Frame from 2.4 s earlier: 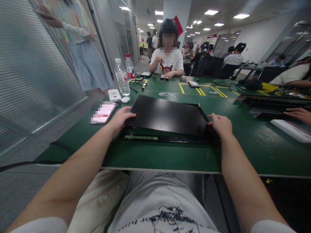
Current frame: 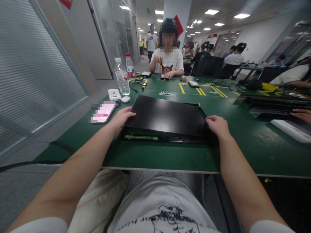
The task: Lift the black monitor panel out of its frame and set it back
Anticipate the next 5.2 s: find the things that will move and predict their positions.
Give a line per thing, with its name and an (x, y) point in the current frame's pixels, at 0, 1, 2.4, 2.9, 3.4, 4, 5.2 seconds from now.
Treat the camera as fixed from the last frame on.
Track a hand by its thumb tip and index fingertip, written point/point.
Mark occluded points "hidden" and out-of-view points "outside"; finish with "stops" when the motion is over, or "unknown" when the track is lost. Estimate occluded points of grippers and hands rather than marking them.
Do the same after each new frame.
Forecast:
left hand: (137, 115)/(138, 109) (137, 115)/(138, 109) (138, 119)/(134, 117) (137, 120)/(135, 117) (137, 120)/(134, 116) (137, 121)/(136, 115) (135, 134)/(140, 121)

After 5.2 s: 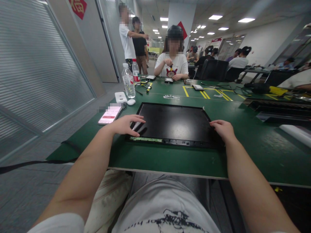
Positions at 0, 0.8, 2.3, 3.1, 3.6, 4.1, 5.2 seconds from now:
left hand: (140, 136)/(145, 123) (145, 128)/(145, 123) (136, 121)/(136, 115) (138, 114)/(138, 111) (136, 113)/(135, 109) (140, 114)/(136, 108) (142, 109)/(142, 111)

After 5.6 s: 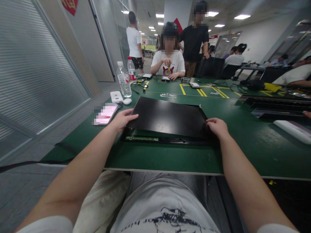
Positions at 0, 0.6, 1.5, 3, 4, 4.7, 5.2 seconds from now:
black monitor panel: (169, 117) (169, 114) (177, 112) hidden (229, 114) (229, 114) (228, 111)
left hand: (141, 117)/(138, 111) (140, 115)/(138, 105) (131, 108)/(132, 104) (141, 119)/(141, 116) stops
right hand: (208, 125)/(205, 123) (209, 122)/(209, 119) (219, 111)/(208, 113) unknown

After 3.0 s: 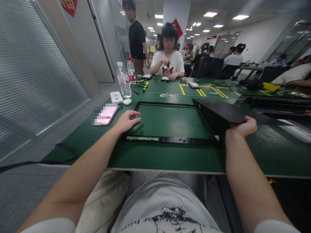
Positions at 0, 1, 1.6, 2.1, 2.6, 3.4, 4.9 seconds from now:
black monitor panel: hidden (229, 113) (229, 113) (228, 110) (217, 103) (178, 112) (163, 114)
left hand: (141, 119)/(141, 116) (141, 120)/(141, 117) (141, 120)/(141, 118) (141, 120)/(141, 118) (141, 119)/(140, 116) (129, 107)/(135, 105) (128, 108)/(131, 101)

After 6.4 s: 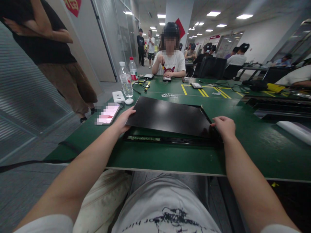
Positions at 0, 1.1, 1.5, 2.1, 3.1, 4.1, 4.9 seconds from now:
left hand: (137, 112)/(140, 105) (138, 111)/(138, 107) (138, 111)/(138, 107) (138, 111)/(138, 107) (138, 112)/(138, 108) (138, 112)/(138, 107) (141, 116)/(137, 113)

